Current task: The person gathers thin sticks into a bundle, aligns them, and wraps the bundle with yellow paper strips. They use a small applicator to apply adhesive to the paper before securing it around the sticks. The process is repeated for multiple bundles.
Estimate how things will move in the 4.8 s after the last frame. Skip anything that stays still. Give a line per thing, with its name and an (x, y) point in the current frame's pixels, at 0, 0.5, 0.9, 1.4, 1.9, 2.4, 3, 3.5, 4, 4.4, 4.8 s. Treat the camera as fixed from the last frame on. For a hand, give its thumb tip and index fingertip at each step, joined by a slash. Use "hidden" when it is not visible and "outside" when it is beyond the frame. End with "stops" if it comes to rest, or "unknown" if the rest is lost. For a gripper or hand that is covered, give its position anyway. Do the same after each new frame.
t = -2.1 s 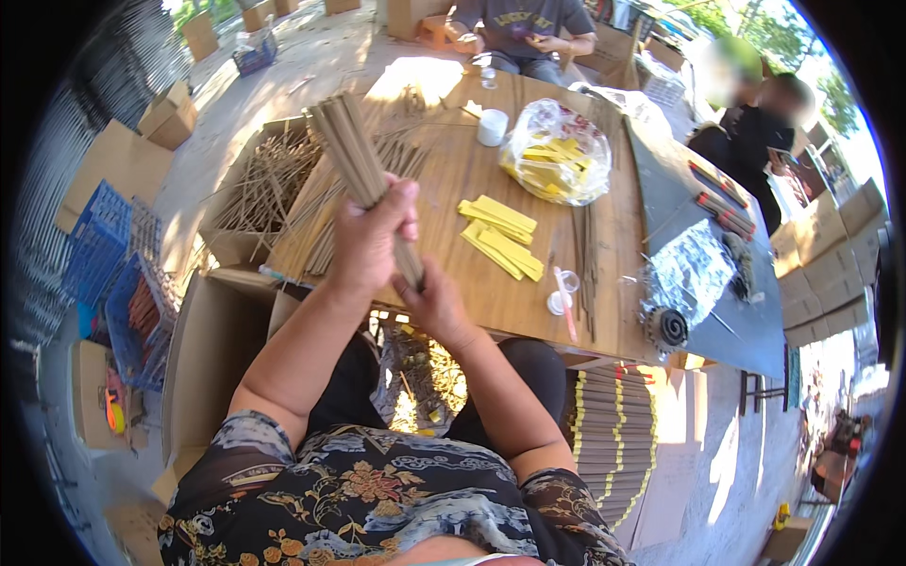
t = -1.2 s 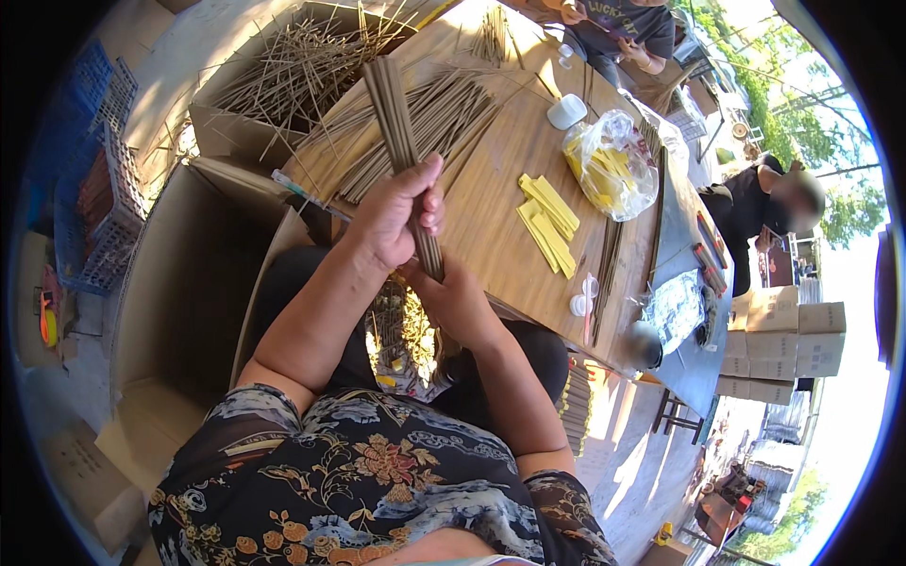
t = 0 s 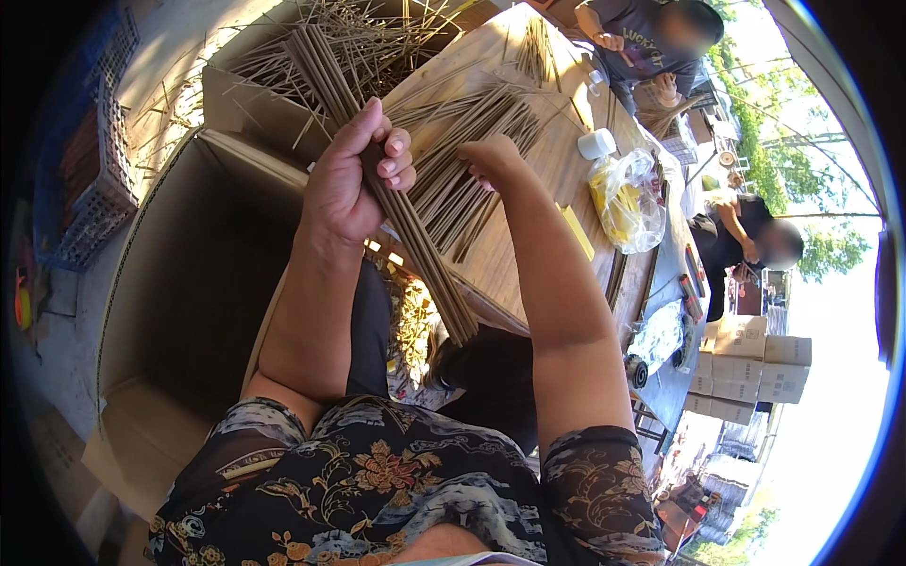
large bundle of thin brown sticks: (385, 188) (394, 192) (422, 196) (461, 213) (592, 197) (586, 207) (570, 309) (545, 352) (512, 379) (499, 368) (501, 383)
small bunch of thin brown sticks: (483, 170) (494, 169) (518, 164) hidden hidden hidden hidden hidden hidden hidden hidden
left hand: (368, 102)/(377, 134) (383, 109)/(385, 140) (427, 125)/(429, 154) (468, 148)/(479, 159) (634, 238)/(626, 227) (630, 237)/(621, 227) (625, 275)/(604, 280) (618, 313)/(595, 312) (587, 320)/(563, 326) (570, 313)/(539, 323) (572, 307)/(542, 328)
right hand: (463, 153)/(473, 162) (481, 154)/(486, 169) (511, 178)/(517, 194) (475, 235)/(484, 249) (526, 254)/(561, 207) (531, 243)/(558, 219) (518, 358)/(512, 361) (500, 391)/(504, 382) (478, 412)/(481, 405) (468, 400)/(477, 400) (461, 419)/(465, 415)

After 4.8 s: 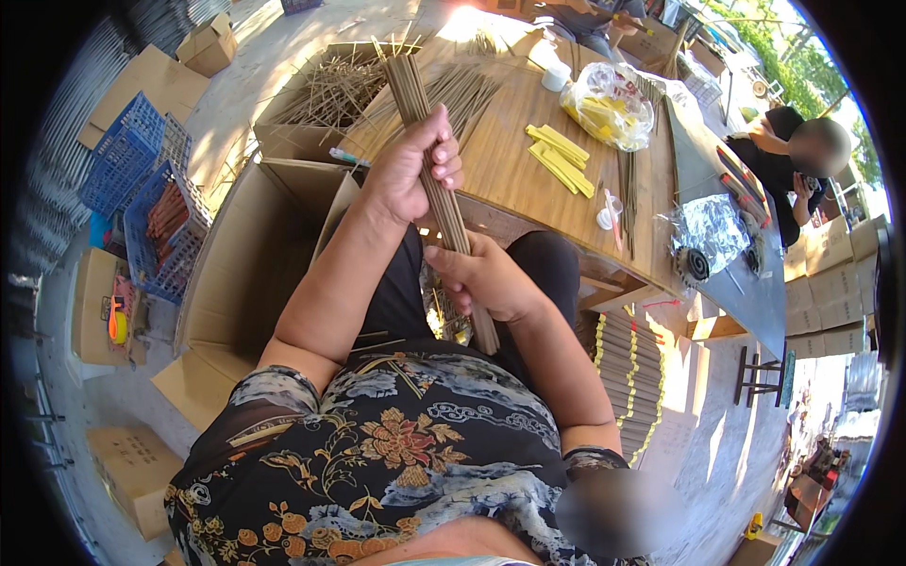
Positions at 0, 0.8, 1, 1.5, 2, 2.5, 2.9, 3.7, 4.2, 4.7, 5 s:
large bundle of thin brown sticks: (442, 198) (445, 184) (458, 149) (515, 94) (493, 87) (473, 107) (509, 92) (467, 110) (452, 140) (445, 165) (440, 176)
left hand: (442, 109)/(442, 138) (454, 98)/(449, 121) (484, 65)/(473, 96) (556, 90)/(537, 94) (527, 68)/(516, 79) (509, 63)/(494, 78) (557, 76)/(538, 91) (491, 62)/(484, 79) (468, 78)/(459, 97) (447, 85)/(442, 112) (442, 90)/(439, 116)
right hand: (431, 253)/(445, 261) (430, 244)/(440, 250) (440, 220)/(453, 223) (483, 134)/(489, 124) (473, 135)/(479, 127) (457, 158)/(467, 155) (481, 127)/(497, 106) (458, 159)/(465, 170) (441, 199)/(456, 207) (431, 227)/(448, 238) (424, 231)/(441, 241)

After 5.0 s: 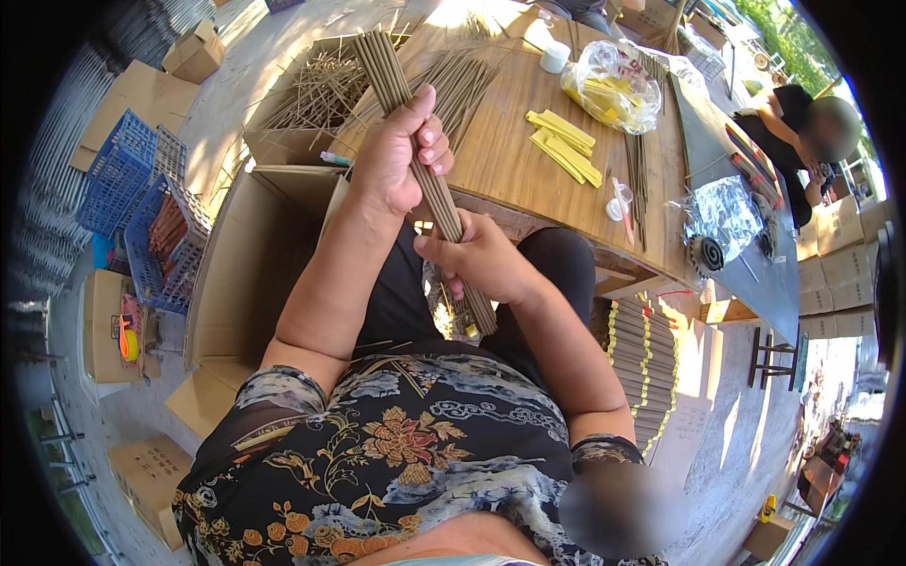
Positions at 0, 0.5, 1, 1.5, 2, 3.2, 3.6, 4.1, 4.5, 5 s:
large bundle of thin brown sticks: (432, 184) (428, 183) (442, 159) (465, 166) (456, 150) (427, 183) (426, 189) (426, 190) (429, 202) (427, 197)
left hand: (426, 89)/(426, 117) (423, 91)/(418, 117) (435, 133)/(433, 131) (331, 74)/(349, 76) (466, 159)/(451, 163) (431, 106)/(424, 133) (416, 92)/(416, 122) (417, 102)/(418, 131) (421, 106)/(420, 132) (415, 101)/(414, 125)
right hand: (420, 243)/(440, 251) (426, 237)/(446, 240) (457, 208)/(479, 208) (459, 208)/(477, 212) (457, 202)/(480, 205) (422, 241)/(445, 242) (419, 244)/(440, 254) (425, 245)/(447, 247) (424, 249)/(443, 257) (422, 246)/(438, 252)

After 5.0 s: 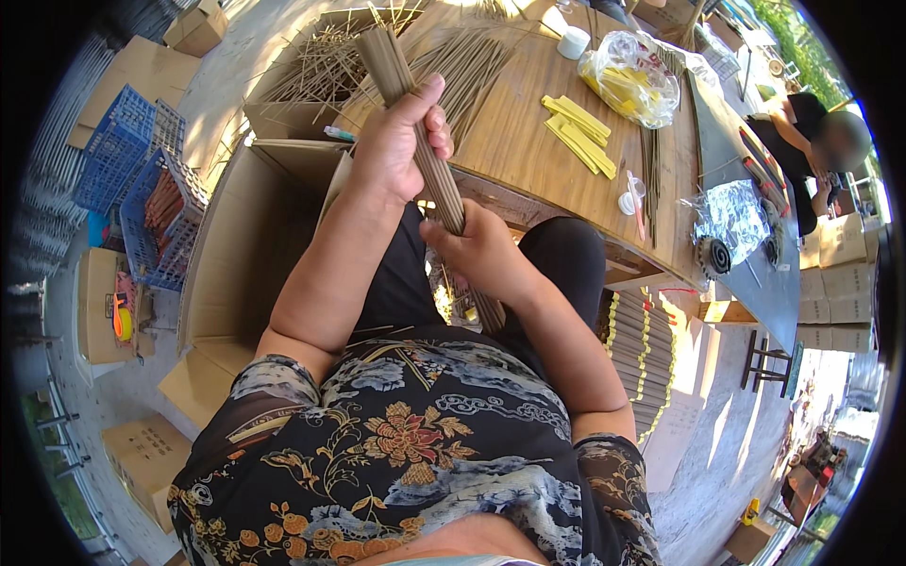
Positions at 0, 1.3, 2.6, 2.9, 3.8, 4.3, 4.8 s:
large bundle of thin brown sticks: (437, 180) (416, 182) (349, 135) (324, 127) (399, 155) (369, 139) (368, 135)
left hand: (430, 77)/(428, 102) (388, 83)/(395, 109) (305, 68)/(315, 100) (281, 67)/(288, 96) (383, 74)/(385, 107) (376, 86)/(379, 127) (382, 90)/(386, 132)
right hand: (429, 231)/(446, 237) (420, 246)/(444, 245) (486, 238)/(501, 236) (548, 228)/(555, 232) (411, 216)/(439, 216) (421, 218)/(447, 194) (427, 212)/(448, 201)

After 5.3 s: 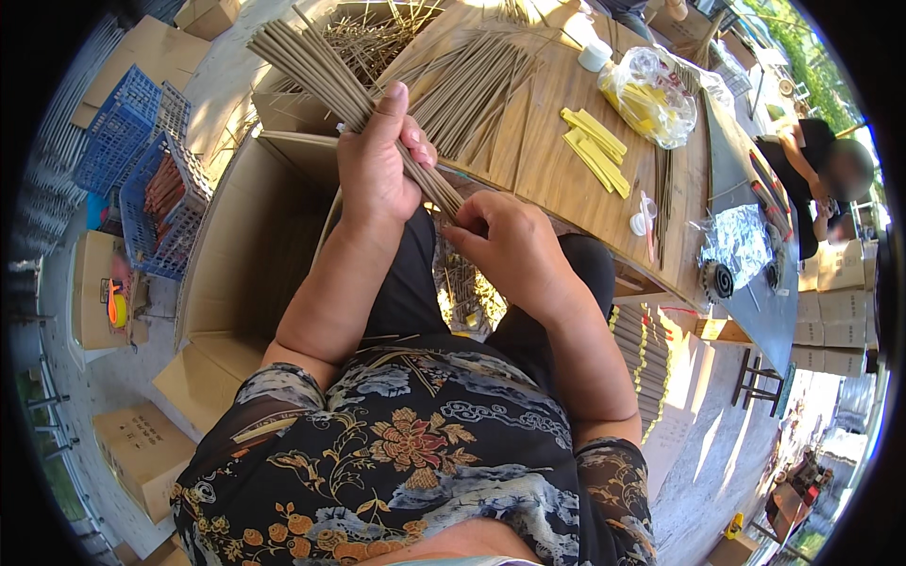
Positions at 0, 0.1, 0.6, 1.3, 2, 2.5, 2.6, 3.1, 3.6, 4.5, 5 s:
large bundle of thin brown sticks: (391, 141) (383, 139) (353, 126) (429, 154) (438, 194) (434, 180) (431, 185) (427, 194) (426, 184) (416, 175) (414, 185)
single thin brown stick: hidden hidden (545, 173) (527, 139) stops
single thin brown stick: hidden hidden hidden hidden hidden hidden hidden hidden hidden (534, 108) (436, 179)
left hand: (395, 85)/(398, 121) (370, 72)/(375, 107) (319, 60)/(327, 90) (439, 95)/(439, 134) (419, 89)/(432, 129) (443, 97)/(435, 135) (431, 96)/(422, 140) (410, 93)/(420, 127) (403, 106)/(417, 144) (392, 102)/(401, 133) (394, 103)/(402, 139)
right hand: (457, 238)/(473, 228) (473, 248)/(488, 241) (560, 240)/(571, 244) (424, 230)/(446, 211) (434, 270)/(456, 281) (428, 242)/(455, 250) (424, 251)/(450, 258) (422, 258)/(449, 264) (428, 255)/(449, 260) (536, 161)/(543, 166) (476, 252)/(475, 224)

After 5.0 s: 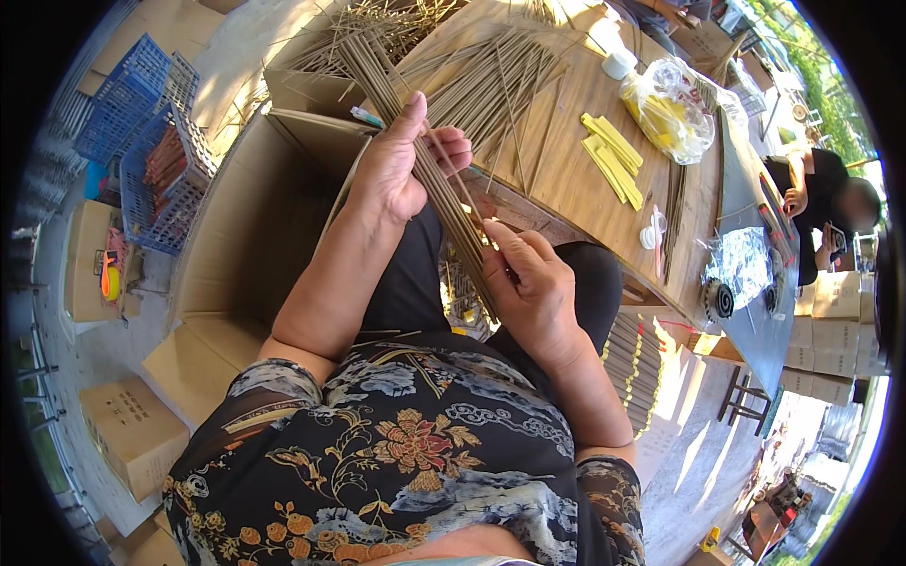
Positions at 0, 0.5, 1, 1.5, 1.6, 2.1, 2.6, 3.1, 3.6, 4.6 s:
large bundle of thin brown sticks: (432, 180) (427, 182) (429, 184) (446, 189) (449, 187) (453, 184) (441, 186) (465, 189) (647, 121) (615, 108)
left hand: (418, 92)/(423, 130) (413, 93)/(418, 132) (433, 99)/(421, 132) (466, 120)/(453, 145) (472, 127)/(456, 145) (474, 128)/(465, 135) (420, 63)/(419, 95) (457, 65)/(447, 116) (737, 128)/(713, 121) (676, 112)/(654, 119)
right hand: (491, 255)/(493, 226) (480, 273)/(473, 240) (472, 270)/(483, 229) (436, 260)/(457, 267) (437, 257)/(457, 262) (441, 258)/(458, 269) (442, 257)/(464, 261) (443, 256)/(462, 254) (582, 144)/(593, 139) (564, 135)/(569, 128)

